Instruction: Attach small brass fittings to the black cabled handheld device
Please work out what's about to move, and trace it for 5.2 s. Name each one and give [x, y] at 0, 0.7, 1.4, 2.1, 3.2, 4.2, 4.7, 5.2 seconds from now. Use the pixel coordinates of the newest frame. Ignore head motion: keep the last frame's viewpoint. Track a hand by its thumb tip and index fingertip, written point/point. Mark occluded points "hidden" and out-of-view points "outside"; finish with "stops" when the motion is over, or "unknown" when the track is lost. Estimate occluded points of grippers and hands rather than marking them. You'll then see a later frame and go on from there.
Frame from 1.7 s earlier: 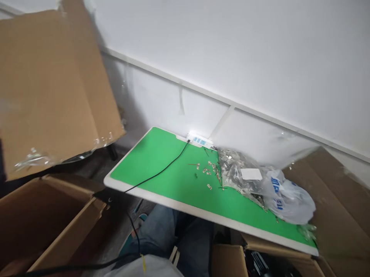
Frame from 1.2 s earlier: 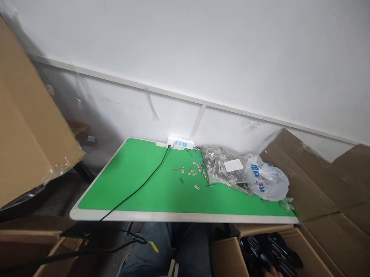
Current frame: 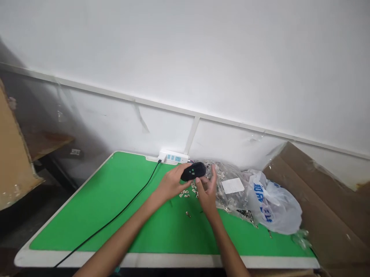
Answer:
black computer mouse shell: [193, 172] [191, 180] [174, 167] [176, 170] [178, 178] [179, 183] stops
left hand: [191, 179]/[192, 165] [185, 185]/[191, 176] [172, 171]/[175, 160] [173, 173]/[175, 161] [179, 170]/[184, 173] [180, 175]/[183, 177] [180, 177]/[183, 177] [181, 178]/[184, 178]
right hand: [199, 178]/[213, 166] [199, 176]/[190, 176] [177, 190]/[175, 186] [188, 173]/[186, 171] [182, 177]/[182, 175] [181, 180]/[179, 180] [182, 180]/[182, 180] [182, 181]/[182, 181]

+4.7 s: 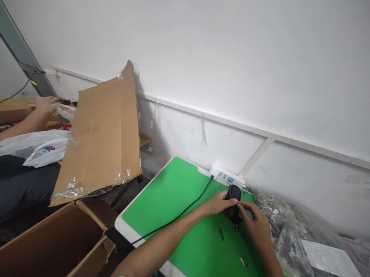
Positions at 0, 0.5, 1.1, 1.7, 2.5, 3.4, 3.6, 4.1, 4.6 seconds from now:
left hand: [239, 201]/[238, 200] [240, 202]/[239, 202] [239, 202]/[239, 202] [239, 199]/[236, 194] [237, 200]/[235, 191] [242, 199]/[241, 187] [238, 195]/[241, 187] [234, 193]/[240, 189] [235, 193]/[241, 193]
right hand: [239, 205]/[237, 204] [239, 206]/[238, 205] [240, 206]/[239, 205] [245, 201]/[242, 202] [242, 201]/[240, 203] [241, 203]/[241, 202] stops

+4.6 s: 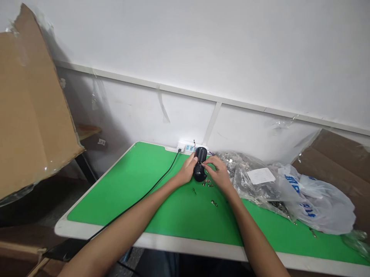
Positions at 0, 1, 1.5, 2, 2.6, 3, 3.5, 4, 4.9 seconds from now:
left hand: [198, 156]/[203, 156] [199, 157]/[204, 155] [203, 160]/[204, 155] [200, 159]/[201, 162] [200, 159]/[199, 162] [199, 161]/[200, 162] [200, 163]/[200, 164] [200, 160]/[202, 161] [202, 164]/[202, 162]
right hand: [203, 164]/[203, 165] [204, 164]/[203, 166] [204, 163]/[204, 164] [196, 177]/[198, 167] [194, 175]/[195, 166] [194, 176]/[194, 166] [195, 178]/[195, 168] [205, 164]/[203, 160] [201, 164]/[202, 166]

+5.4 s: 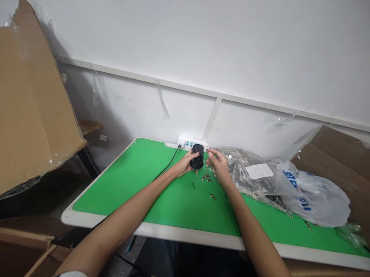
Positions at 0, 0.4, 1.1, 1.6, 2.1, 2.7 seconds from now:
black computer mouse shell: [197, 156] [197, 158] [193, 150] [192, 151] [196, 157] [204, 164]
left hand: [201, 153]/[200, 150] [201, 155]/[200, 153] [198, 148]/[195, 147] [194, 145]/[194, 145] [191, 162]/[201, 153] [195, 165]/[204, 159]
right hand: [209, 153]/[207, 152] [212, 152]/[209, 152] [210, 162]/[209, 164] [206, 166]/[204, 165] [206, 166]/[205, 165] [213, 162]/[214, 163]

